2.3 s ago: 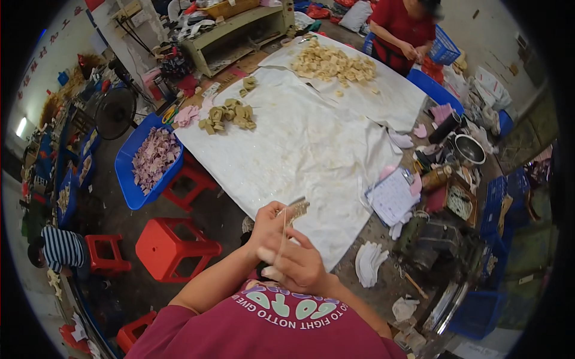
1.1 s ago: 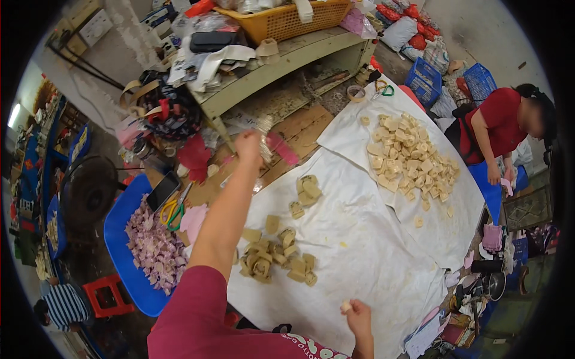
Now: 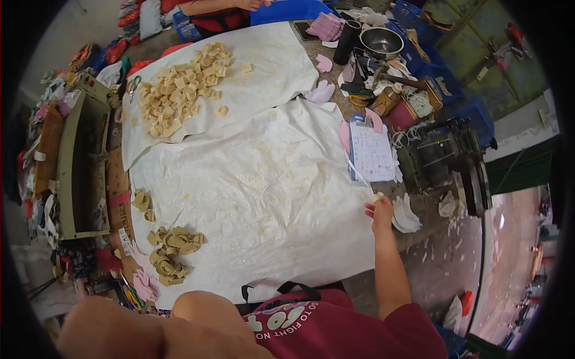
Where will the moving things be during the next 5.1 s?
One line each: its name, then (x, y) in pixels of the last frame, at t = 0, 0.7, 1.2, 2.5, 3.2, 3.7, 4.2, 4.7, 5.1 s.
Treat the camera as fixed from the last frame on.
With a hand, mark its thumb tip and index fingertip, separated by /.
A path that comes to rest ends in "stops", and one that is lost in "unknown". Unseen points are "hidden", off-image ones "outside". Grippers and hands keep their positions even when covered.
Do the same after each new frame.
grey clipboard with papers: (371, 151) (371, 151) (365, 145) (347, 148) (337, 191) (346, 192) (337, 199) (336, 189) (335, 181)
blue clipboard with red-headed note: hidden hidden hidden (391, 154) (315, 201) (324, 198) (316, 208) (317, 202) (316, 195)
small stack of pink curved pieces: hidden hidden hidden hidden (342, 146) (334, 143) (337, 121) (342, 89) (350, 93)
flat pink fabric piece: (375, 119) (375, 119) (366, 115) (348, 114) stops
translucent plastic strip: hidden hidden hidden hidden (390, 115) (390, 115) (390, 115) (386, 107) (383, 102)
left hand: outside (421, 201)/(412, 157) (347, 152)/(344, 157) (332, 163)/(329, 165) (294, 214)/(303, 213) (307, 213)/(309, 210) (300, 227)/(301, 221) (300, 225)/(300, 217) (300, 218)/(300, 211)
right hand: (372, 196)/(372, 193) (380, 174)/(377, 176) (383, 175)/(379, 172) (407, 173)/(402, 162) (361, 190)/(359, 184) (338, 156)/(342, 146) (340, 130)/(341, 124) (341, 98)/(345, 92) (348, 132)/(352, 128)

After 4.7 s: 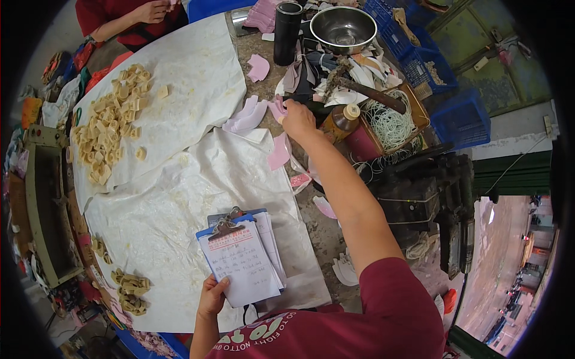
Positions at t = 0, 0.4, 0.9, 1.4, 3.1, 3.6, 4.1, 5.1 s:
grey clipboard with papers: (268, 242) (263, 241) (261, 262) (315, 211) hidden hidden hidden hidden
blue clipboard with red-headed note: (241, 262) (237, 258) (233, 260) (271, 191) (285, 176) stops
translucent plastic strip: (318, 166) (320, 149) (343, 177) (397, 304) hidden hidden hidden hidden
pale lilac curved piece: (324, 207) (324, 207) (324, 207) (324, 207) (348, 231) (352, 212) (341, 205) hidden
left hand: (227, 281)/(229, 271) (225, 277)/(227, 267) (222, 280)/(223, 267) (258, 210)/(260, 198) (350, 206)/(347, 198) (347, 220)/(351, 207) (320, 245)/(317, 236) (343, 272)/(333, 266)
right hand: (283, 116)/(289, 107) (290, 164)/(298, 156) (344, 142)/(339, 138) (408, 307)/(409, 303) (360, 242)/(360, 234) (356, 211)/(357, 201) (345, 205)/(353, 188) (359, 262)/(365, 253)

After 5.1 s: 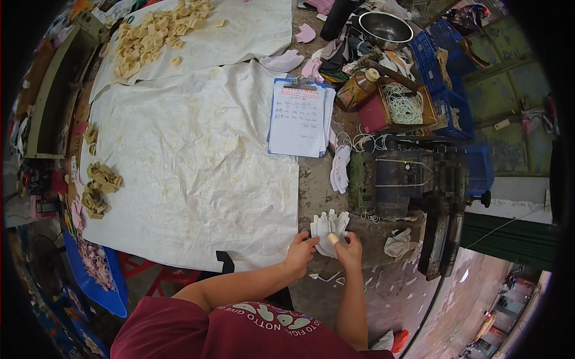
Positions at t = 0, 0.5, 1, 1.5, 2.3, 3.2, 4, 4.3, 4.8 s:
stack of grey-white curved pieces: (329, 232) (329, 237) (331, 244) (198, 261) (121, 228) (129, 230) (132, 226) (126, 228) (131, 224)
red plastic stool: hidden hidden hidden (126, 308) (172, 297) (161, 297) (141, 274) (126, 269) hidden
left hand: (319, 239)/(309, 233) (315, 234)/(314, 232) (313, 234)/(314, 236) (162, 258)/(174, 255) (176, 306)/(170, 300) (182, 279)/(179, 271) (147, 250)/(149, 248) (127, 247)/(131, 244) (89, 236)/(90, 231)
right hand: (336, 240)/(344, 234) (335, 237)/(334, 238) (330, 249)/(326, 245) (205, 258)/(203, 248) (131, 230)/(132, 224) (140, 228)/(143, 225) (140, 239)/(140, 228) (135, 240)/(135, 229) (146, 219)/(146, 205)

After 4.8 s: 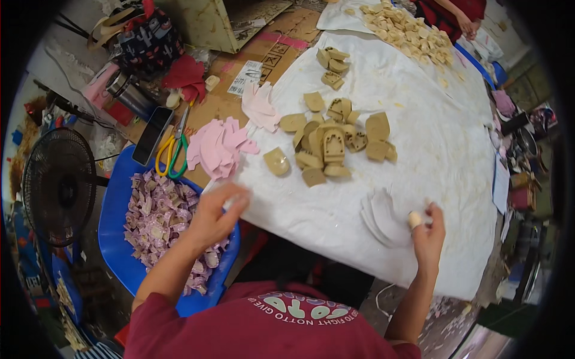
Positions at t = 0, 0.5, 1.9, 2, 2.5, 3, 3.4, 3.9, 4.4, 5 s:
stack of grey-white curved pieces: (388, 218) (374, 219) (407, 236) (398, 226) stops
grey curved piece with glitter face: hidden hidden (432, 227) (431, 229) (424, 218) (413, 215) (328, 196) (279, 211) (292, 159) (297, 170)
tan plastic shoe heel: (314, 176) (314, 176) (314, 176) (314, 176) (314, 176) (314, 176) (314, 176) (314, 176) (314, 180) (323, 210)
left hand: (245, 201)/(248, 192) (242, 174)/(251, 149) (377, 223)/(386, 200) (391, 231)/(399, 216) (412, 218)/(414, 216) (400, 210)/(400, 214) (316, 197)/(323, 190) (273, 203)/(285, 200) (286, 153)/(305, 146) (292, 161)/(305, 152)
right hand: (415, 219)/(428, 203) (390, 229)/(402, 213) (426, 234)/(430, 234) (427, 235)/(432, 235) (425, 225)/(427, 221) (423, 221)/(424, 217) (399, 224)/(403, 220) (391, 223)/(394, 213) (320, 194)/(316, 181) (333, 222)/(332, 202)

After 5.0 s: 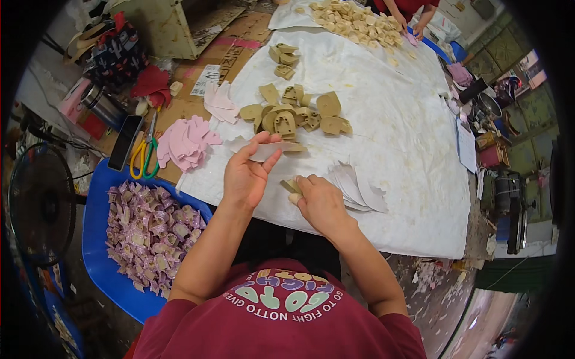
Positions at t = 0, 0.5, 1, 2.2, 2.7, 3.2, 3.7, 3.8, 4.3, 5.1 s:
grey curved piece with glitter face: (261, 150) (286, 183) (284, 180) (302, 210) (301, 218) (301, 216) (316, 195) (319, 196) (311, 192) (315, 187)
tan plastic shoe heel: (291, 187) (327, 174) (307, 201) (307, 198) (308, 200) (311, 198) (301, 201) (302, 206) (301, 194) (306, 191)
left hand: (255, 142)/(266, 133) (289, 174)/(307, 169) (280, 170)/(300, 167) (291, 194)/(299, 190) (293, 187)/(305, 185) (298, 192)/(301, 192) (287, 208)/(288, 204) (292, 213)/(291, 209) (290, 213)/(294, 207) (301, 196)/(301, 189)
right hand: (302, 197)/(298, 178) (329, 185)/(328, 168) (315, 209)/(319, 195) (321, 211)/(324, 200) (312, 206)/(319, 200) (310, 211)/(318, 202) (325, 206)/(324, 172) (329, 205)/(324, 180) (326, 206)/(316, 187) (324, 197)/(318, 181)

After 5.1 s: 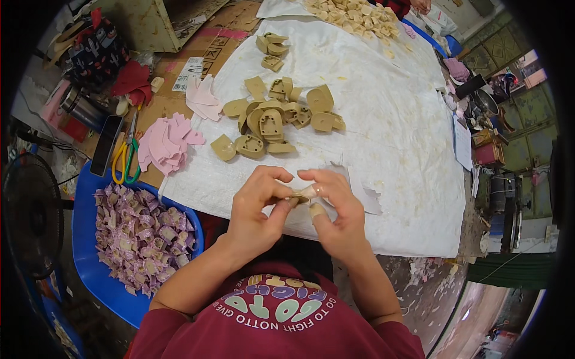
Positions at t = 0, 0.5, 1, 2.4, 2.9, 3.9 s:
grey curved piece with glitter face: (304, 193) (309, 189) (284, 204) (298, 200) (301, 196) (293, 167)
tan plastic shoe heel: (295, 197) (297, 196) (286, 185) (306, 203) (305, 203) (294, 182)
left hand: (289, 202)/(289, 195) (291, 201)/(294, 180) (276, 180)/(283, 155) (294, 207)/(283, 153) (293, 212)/(312, 167) (306, 193)/(290, 168)
right hand: (314, 203)/(308, 187) (313, 198)/(313, 193) (311, 192)/(314, 160) (307, 225)/(301, 175) (321, 187)/(309, 182) (318, 169)/(302, 161)

